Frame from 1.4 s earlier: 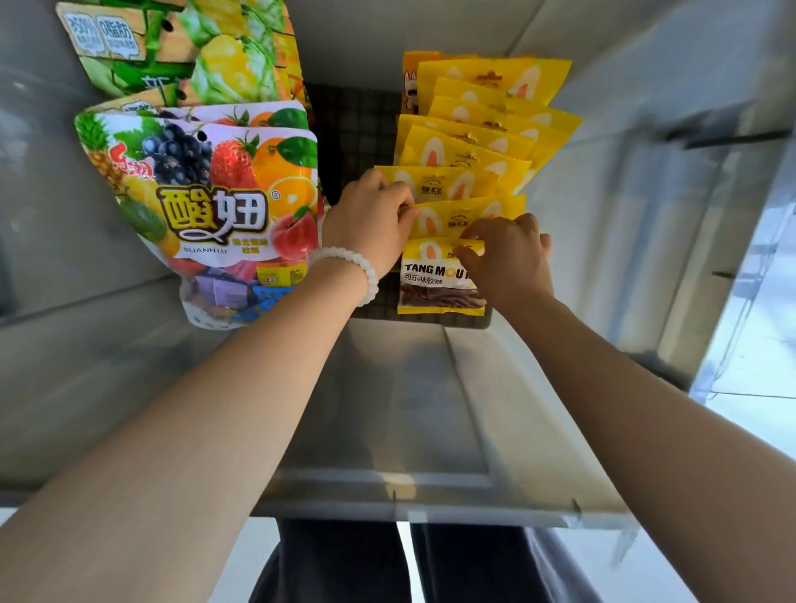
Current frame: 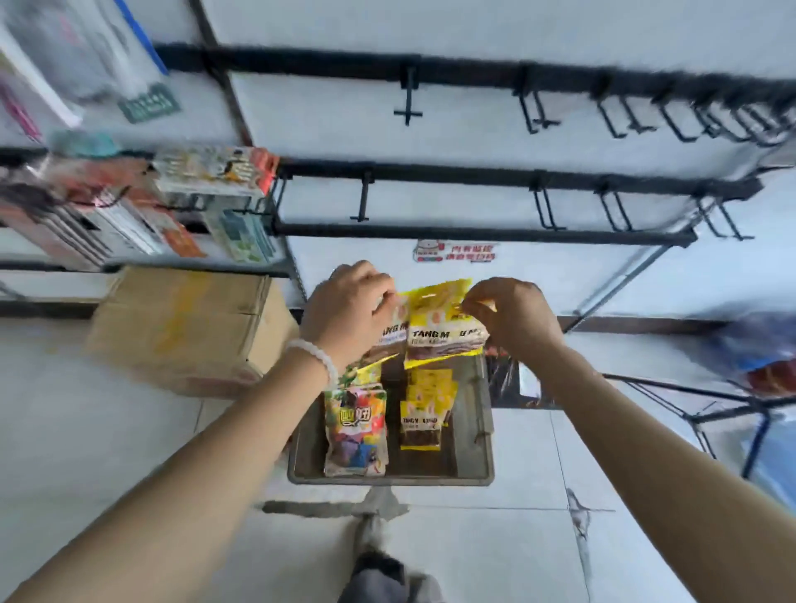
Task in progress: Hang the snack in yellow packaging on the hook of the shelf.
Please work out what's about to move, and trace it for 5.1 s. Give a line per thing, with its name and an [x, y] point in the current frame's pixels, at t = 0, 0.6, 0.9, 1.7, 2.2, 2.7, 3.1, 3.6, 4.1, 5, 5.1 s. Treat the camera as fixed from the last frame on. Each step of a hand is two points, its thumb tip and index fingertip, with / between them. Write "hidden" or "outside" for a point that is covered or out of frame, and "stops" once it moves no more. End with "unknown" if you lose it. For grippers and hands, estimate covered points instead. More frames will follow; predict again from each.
yellow cola gummy packet: [443, 324] [499, 150] outside outside hidden hidden hidden hidden hidden hidden hidden
yellow cola gummy packet: [392, 331] [369, 115] outside outside outside hidden hidden hidden hidden hidden hidden
left hand: [393, 295]/[386, 301] outside outside unknown
right hand: [460, 303]/[460, 301] [525, 14]/[519, 7] outside outside unknown

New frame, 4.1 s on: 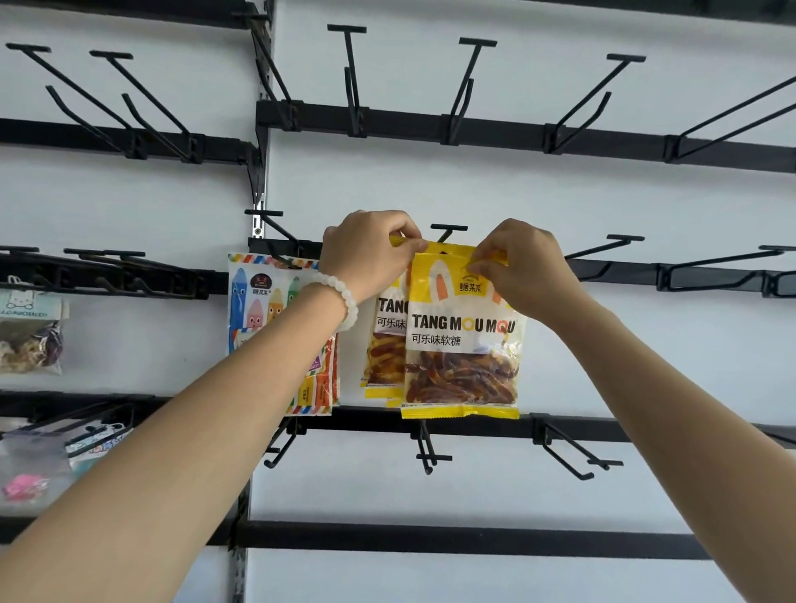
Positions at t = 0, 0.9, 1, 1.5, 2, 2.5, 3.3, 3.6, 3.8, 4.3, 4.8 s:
yellow cola gummy packet: [464, 332] [460, 350] [457, 343] [436, 330] [432, 331] [432, 331] [432, 324] [431, 336] [431, 337] [424, 335] [427, 332]
yellow cola gummy packet: [391, 326] [388, 340] [387, 342] hidden hidden hidden hidden hidden hidden hidden hidden
left hand: [427, 236]/[422, 243] [414, 248]/[416, 251] [411, 238]/[410, 252] [419, 246]/[404, 260] [419, 240]/[403, 250] [421, 245]/[404, 256] [421, 236]/[405, 242] [422, 248]/[406, 256] [422, 257]/[407, 258] [415, 272]/[404, 250] [405, 284]/[394, 268]
right hand: [471, 255]/[470, 255] [459, 269]/[459, 268] [459, 260]/[459, 261] [445, 252]/[447, 255] [447, 253]/[449, 257] [442, 243]/[448, 246] [446, 236]/[451, 242] [449, 247]/[447, 254] [449, 255]/[445, 257] [452, 268]/[446, 259] [463, 286]/[462, 278]

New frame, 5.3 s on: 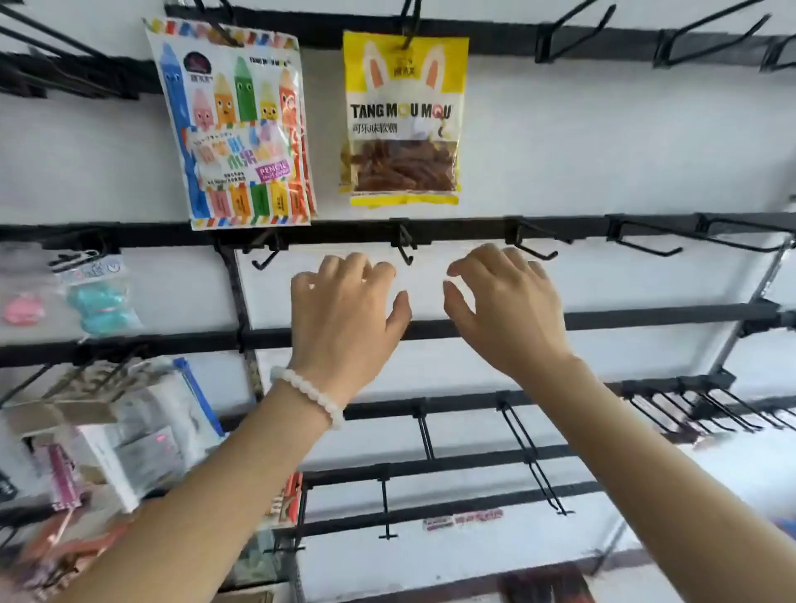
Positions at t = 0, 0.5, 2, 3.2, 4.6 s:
yellow cola gummy packet: hidden hidden outside outside [590, 593]
yellow cola gummy packet: hidden hidden outside outside [660, 554]
left hand: [400, 291]/[384, 281] [437, 590]/[412, 559] outside outside [556, 516]/[553, 523]
right hand: [452, 281]/[456, 277] [500, 586]/[494, 550] outside outside [646, 478]/[632, 475]

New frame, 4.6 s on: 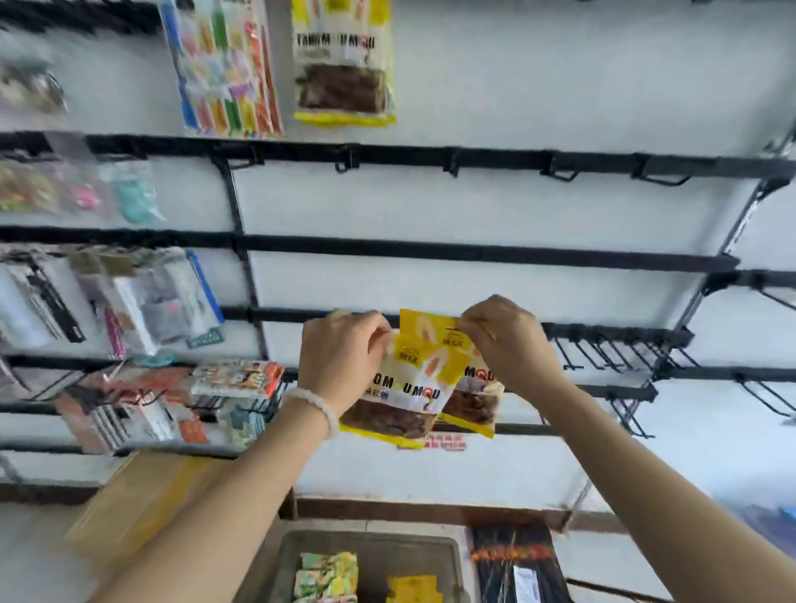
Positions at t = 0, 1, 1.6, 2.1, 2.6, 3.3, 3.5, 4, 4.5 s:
yellow cola gummy packet: [404, 389] [440, 107] [420, 29] [425, 35] [432, 46] [461, 37] [464, 37] [460, 54] [459, 56]
yellow cola gummy packet: [470, 379] [516, 96] [494, 31] [497, 49] [494, 60] hidden hidden hidden hidden
left hand: [390, 336]/[386, 339] [435, 0]/[430, 12] outside outside outside outside outside outside outside
right hand: [462, 319]/[459, 321] outside outside outside outside outside outside outside outside

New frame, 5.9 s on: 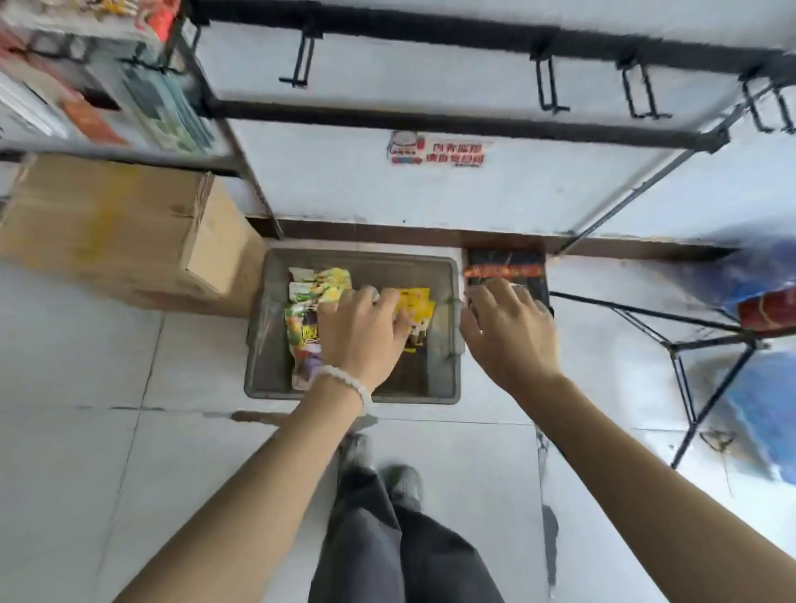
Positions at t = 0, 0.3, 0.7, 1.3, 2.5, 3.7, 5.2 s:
yellow cola gummy packet: hidden [398, 328] [398, 328] [398, 328] [394, 325] [366, 314] hidden
yellow cola gummy packet: hidden [414, 312] [414, 312] [414, 312] [395, 306] [375, 298] hidden
left hand: [399, 312]/[388, 304] [372, 339]/[365, 337] [366, 341]/[361, 337] [386, 317]/[383, 302] [385, 310]/[382, 311] [349, 287]/[337, 297] unknown
right hand: [470, 312]/[473, 303] [423, 345]/[426, 338] [414, 338]/[418, 335] [406, 308]/[409, 300] [411, 307]/[410, 306] [411, 267]/[407, 267] unknown

